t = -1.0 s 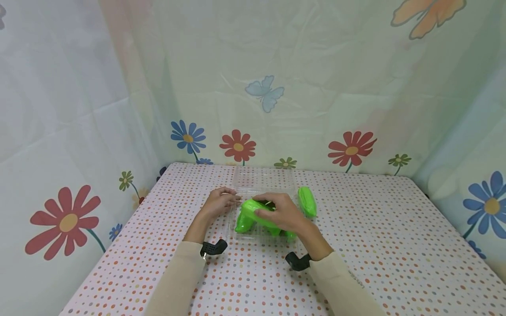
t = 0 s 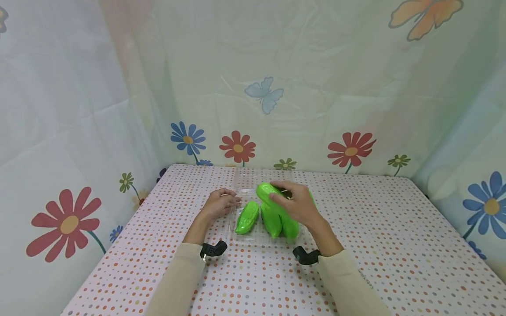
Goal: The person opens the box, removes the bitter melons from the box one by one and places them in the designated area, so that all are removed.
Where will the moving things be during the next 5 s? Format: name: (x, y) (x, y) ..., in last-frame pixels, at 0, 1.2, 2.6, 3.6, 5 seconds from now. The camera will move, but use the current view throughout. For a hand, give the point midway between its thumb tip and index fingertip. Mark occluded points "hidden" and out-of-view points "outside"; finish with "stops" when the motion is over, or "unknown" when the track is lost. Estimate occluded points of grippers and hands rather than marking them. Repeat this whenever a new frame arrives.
green toy bitter melon: (273, 198) (293, 189) (320, 191) (321, 201) (321, 202)
right hand: (281, 191) (303, 178) (336, 180) (339, 190) (341, 185)

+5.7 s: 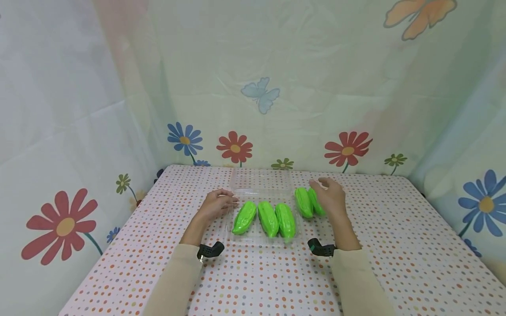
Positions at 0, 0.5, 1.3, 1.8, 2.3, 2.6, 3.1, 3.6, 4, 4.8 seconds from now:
green toy bitter melon: (245, 218) (245, 218) (245, 218) (245, 218) (241, 218) (239, 216) (239, 214) (239, 214) (240, 213) (250, 204)
right hand: (328, 179) (306, 185) (275, 196) (259, 202) (250, 207) (245, 213) (247, 216) (248, 215) (248, 212) (260, 200)

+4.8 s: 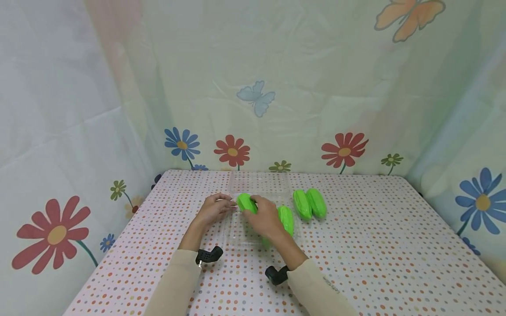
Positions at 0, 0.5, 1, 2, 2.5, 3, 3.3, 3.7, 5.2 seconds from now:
green toy bitter melon: (249, 207) (262, 198) (279, 189) (318, 188) (331, 193) (333, 197) (332, 199) (332, 201) (332, 204)
right hand: (258, 203) (272, 194) (291, 186) (333, 184) (346, 188) (348, 193) (347, 196) (348, 199) (352, 190)

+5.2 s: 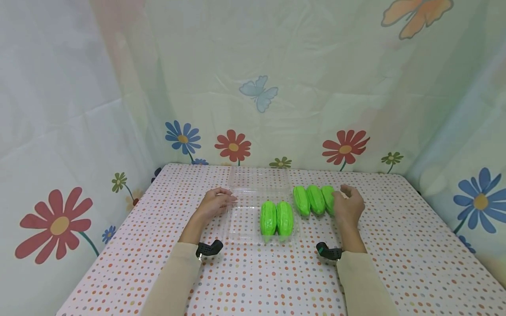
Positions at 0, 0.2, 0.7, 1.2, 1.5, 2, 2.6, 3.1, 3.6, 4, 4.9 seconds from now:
green toy bitter melon: (268, 219) (268, 219) (268, 219) (268, 219) (268, 219) (268, 219) (266, 220) (258, 218) (255, 218) (254, 217) (262, 201)
right hand: (351, 187) (345, 180) (314, 172) (282, 185) (277, 191) (273, 197) (269, 203) (267, 209) (263, 217) (262, 215) (269, 196)

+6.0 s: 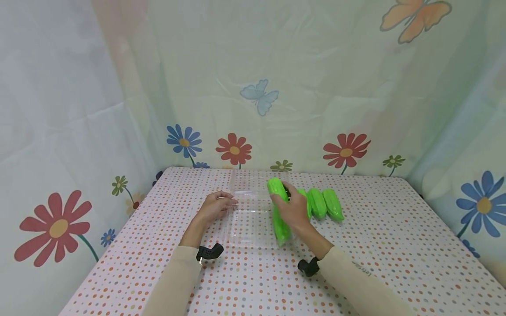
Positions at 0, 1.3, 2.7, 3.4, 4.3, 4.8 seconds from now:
green toy bitter melon: (279, 193) (303, 185) (345, 183) (351, 189) (345, 200) (346, 202)
right hand: (288, 187) (314, 179) (358, 175) (366, 184) (360, 192) (360, 193)

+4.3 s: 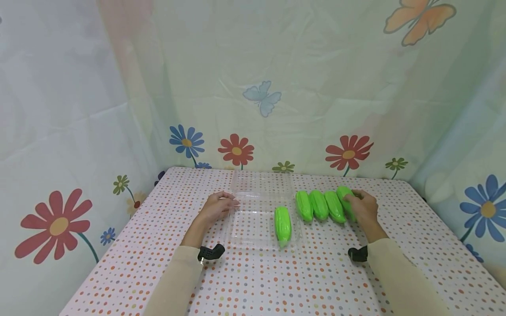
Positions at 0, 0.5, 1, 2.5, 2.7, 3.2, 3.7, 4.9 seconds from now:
right hand: (362, 195) (362, 196) (362, 197) (363, 197) (363, 197) (365, 193) (357, 187) (330, 180)

